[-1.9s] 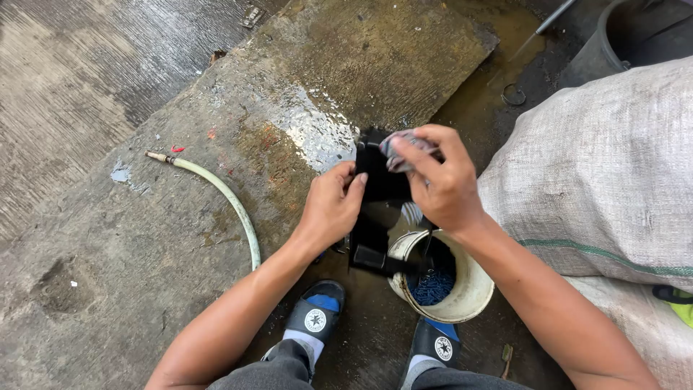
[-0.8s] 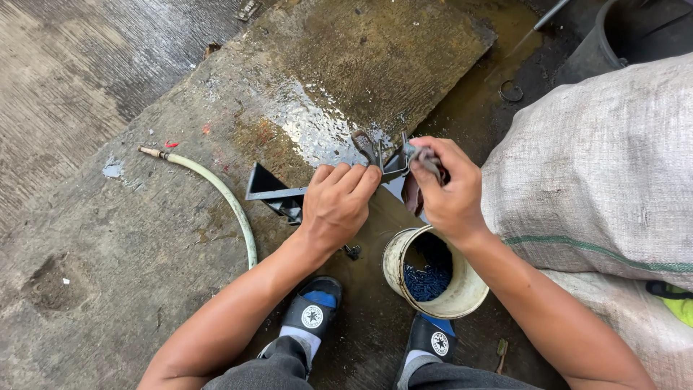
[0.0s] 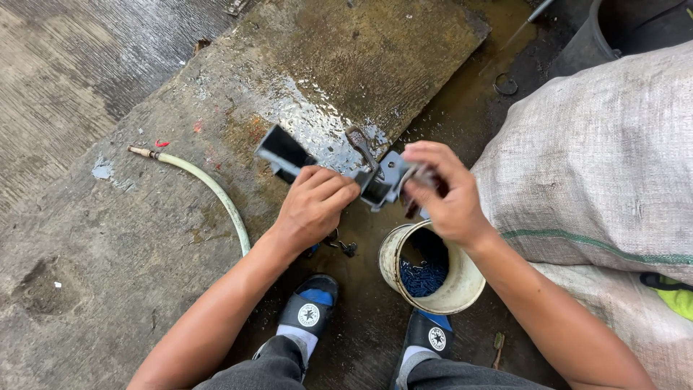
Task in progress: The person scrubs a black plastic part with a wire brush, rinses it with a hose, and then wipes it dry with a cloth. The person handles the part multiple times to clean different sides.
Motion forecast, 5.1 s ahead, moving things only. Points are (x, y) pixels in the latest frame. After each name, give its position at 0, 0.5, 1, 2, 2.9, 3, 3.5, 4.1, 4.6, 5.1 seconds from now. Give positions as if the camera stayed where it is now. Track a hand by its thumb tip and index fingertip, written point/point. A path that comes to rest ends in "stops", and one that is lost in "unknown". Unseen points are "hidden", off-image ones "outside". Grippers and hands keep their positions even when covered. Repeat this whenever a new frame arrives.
black plastic part: (346, 182) (339, 190) (334, 175) (334, 160) (353, 180) (355, 181) (372, 192) (318, 183) (325, 170) (357, 148)
gray-pink cloth rag: (420, 184) (449, 191) (400, 245) (368, 243) (401, 200) (401, 206) (451, 181) (432, 228) (422, 253) (407, 185)
left hand: (348, 185)/(359, 189) (360, 224)/(362, 226) (358, 214)/(365, 215) (336, 181)/(333, 180) (356, 198)/(345, 197) (356, 201)/(346, 197) (370, 229)/(356, 216) (341, 201)/(332, 194) (342, 204)/(338, 182) (377, 185)/(368, 175)
right hand: (403, 183)/(403, 161) (445, 185)/(447, 162) (396, 255)/(390, 247) (368, 258)/(361, 243) (396, 210)/(392, 211) (395, 220)/(393, 221) (431, 175)/(428, 171) (409, 264)/(411, 252) (443, 261)/(429, 256) (401, 214)/(401, 194)

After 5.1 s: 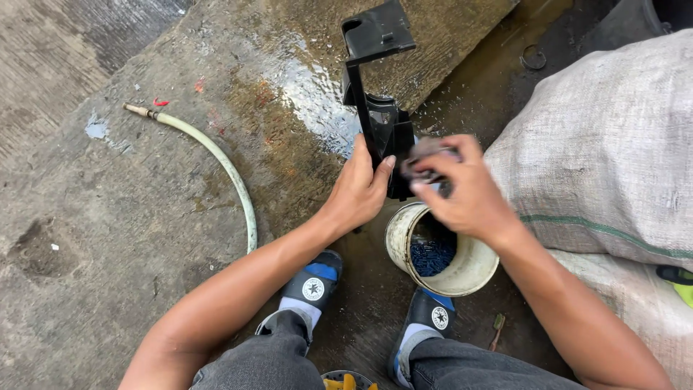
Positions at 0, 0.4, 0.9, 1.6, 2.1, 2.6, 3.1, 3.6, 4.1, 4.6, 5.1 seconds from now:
black plastic part: (375, 117) (369, 118) (370, 121) (371, 146) (383, 161) (384, 133) (367, 152) (359, 150) (344, 126) stops
gray-pink cloth rag: (424, 160) (405, 142) (406, 143) (404, 145) (396, 137) (394, 157) (435, 150) (420, 151) (426, 244) (445, 234) (443, 173)
left hand: (395, 158)/(385, 147) (390, 166)/(376, 158) (389, 174)/(376, 165) (381, 183)/(374, 159) (398, 198)/(399, 159) (397, 188)/(391, 150) (374, 188)/(365, 140) (367, 178)/(356, 137) (356, 147)/(337, 124) (355, 157)/(325, 127) (368, 162)/(344, 132)
right hand: (416, 190)/(417, 170) (398, 162)/(394, 158) (404, 168)/(394, 146) (405, 163)/(398, 140) (390, 155)/(394, 133) (392, 171)/(383, 166) (429, 169)/(421, 151) (421, 167)/(411, 162) (432, 252)/(427, 246) (455, 246)/(444, 238) (431, 182)/(435, 170)

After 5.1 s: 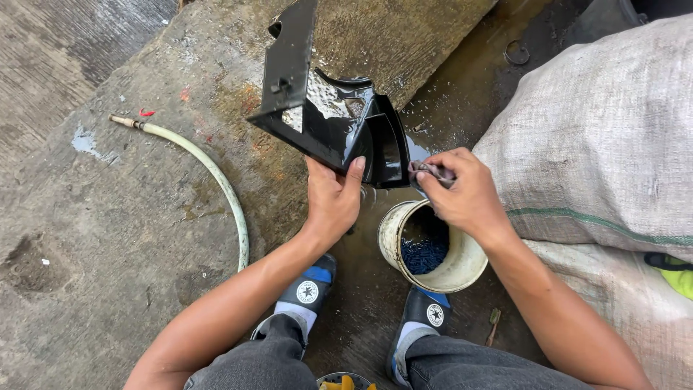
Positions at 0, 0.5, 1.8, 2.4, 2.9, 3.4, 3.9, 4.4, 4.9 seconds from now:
black plastic part: (327, 128) (356, 134) (354, 143) (359, 150) (345, 130) (332, 133) (328, 129) (339, 134) (383, 175)
gray-pink cloth rag: (431, 172) (444, 162) (436, 144) (428, 154) (428, 222) (434, 216) (440, 210) (416, 176) (436, 141)
left hand: (357, 164)/(332, 134) (377, 177)/(359, 163) (377, 184)/(356, 154) (374, 189)/(362, 169) (356, 173)/(342, 151) (349, 157)/(332, 147) (357, 159)/(335, 132) (366, 161)/(349, 138) (390, 203)/(386, 178)
right hand: (420, 181)/(424, 169) (430, 167)/(430, 159) (418, 146)/(431, 142) (417, 160)/(422, 157) (420, 224)/(419, 226) (412, 242)/(397, 227) (446, 223)/(437, 214) (404, 196)/(402, 190) (425, 146)/(427, 142)

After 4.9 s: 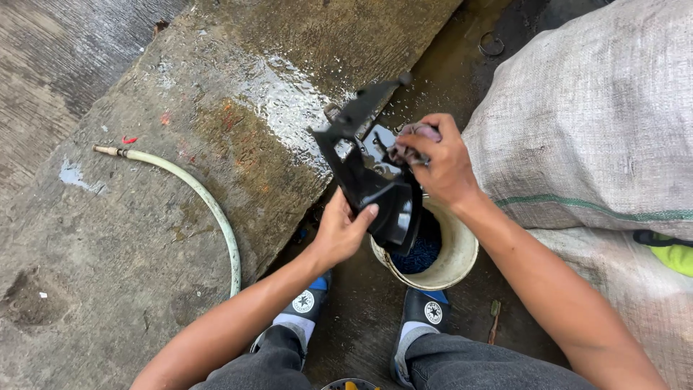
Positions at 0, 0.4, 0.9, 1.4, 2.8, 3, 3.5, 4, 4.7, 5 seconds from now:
black plastic part: (366, 182) (372, 191) (381, 200) (375, 197) (324, 170) (338, 145) (299, 168) stops
gray-pink cloth rag: (412, 143) (420, 164) (403, 160) (397, 155) (431, 230) (411, 225) (414, 244) stops
pale green hose with brass nozzle: (197, 186) (197, 186) (197, 186) (197, 186) (197, 186) (197, 186) (197, 186) (237, 244) (344, 231) (421, 235)
left hand: (376, 208)/(370, 185) (375, 218)/(374, 200) (378, 218)/(379, 200) (376, 221)/(379, 203) (332, 191)/(323, 179) (325, 185)/(318, 150) (292, 187)/(302, 159) (194, 170)/(158, 175) (367, 133)/(355, 151) (368, 154)/(374, 145)
right hand: (403, 149)/(404, 145) (413, 176)/(413, 164) (399, 173)/(403, 165) (394, 171)/(388, 148) (433, 239)/(421, 226) (416, 239)/(411, 218) (423, 194)/(410, 178) (398, 196)/(386, 190) (338, 83)/(330, 11) (383, 148)/(361, 125)

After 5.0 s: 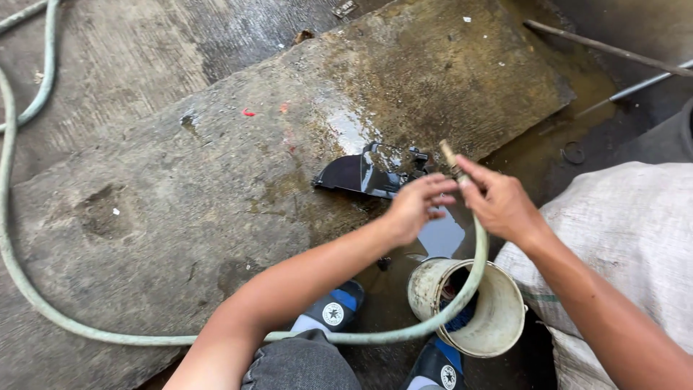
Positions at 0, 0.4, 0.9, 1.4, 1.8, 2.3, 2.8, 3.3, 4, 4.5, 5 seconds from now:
black plastic part: (370, 177) (370, 177) (370, 177) (375, 168) (400, 138) (419, 134) (418, 123) (402, 122) (393, 123) (427, 136) (432, 132)
pale green hose with brass nozzle: (474, 276) (471, 296) (468, 299) (474, 301) (466, 297) (466, 286) (469, 293) (473, 294) (475, 298) (472, 301) (480, 296)
left hand: (442, 185)/(447, 180) (428, 193)/(428, 184) (432, 190)/(416, 190) (376, 180)/(370, 184) (406, 171)/(402, 170) (413, 171)/(409, 182) (409, 158)/(400, 153) (391, 134)/(382, 131) (377, 147)/(375, 138) (398, 124)/(393, 120) (426, 150)/(421, 144)
right hand: (463, 186)/(451, 158) (445, 211)/(441, 199) (447, 218)/(443, 208) (448, 226)/(441, 214) (439, 211)/(428, 194) (452, 189)/(440, 169) (447, 198)/(436, 177) (461, 205)/(454, 191) (453, 213)/(443, 193) (440, 207)/(429, 187) (462, 208)/(450, 183)

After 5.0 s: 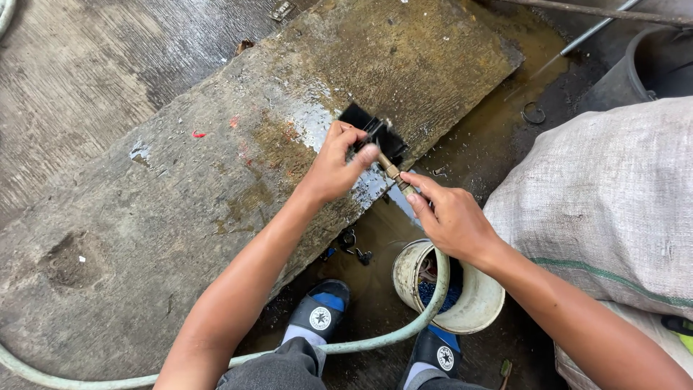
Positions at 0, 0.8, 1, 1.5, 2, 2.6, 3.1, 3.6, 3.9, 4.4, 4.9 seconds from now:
black plastic part: (372, 132) (331, 147) (340, 148) (350, 150) (357, 155) (355, 154) (349, 148) (350, 146) (350, 148) (351, 147) (347, 142)
pale green hose with brass nozzle: (442, 282) (436, 298) (438, 293) (436, 290) (429, 262) (431, 240) (435, 287) (432, 292) (431, 292) (435, 292) (443, 288)
left hand: (374, 150)/(372, 145) (330, 202)/(335, 195) (328, 204)/(333, 197) (331, 196)/(334, 197) (339, 197)/(341, 197) (337, 194)/(337, 196) (334, 193)/(336, 192) (334, 192)/(341, 187) (335, 191)/(341, 187) (334, 198)/(342, 187) (337, 189)/(339, 188)
right hand: (413, 200)/(400, 178) (388, 216)/(374, 208) (393, 209)/(384, 201) (392, 203)/(379, 195) (407, 169)/(392, 158) (429, 152)/(424, 140) (389, 203)/(376, 192) (384, 212)/(368, 202) (383, 209)/(368, 201) (390, 217)/(382, 201) (392, 198)/(400, 195)

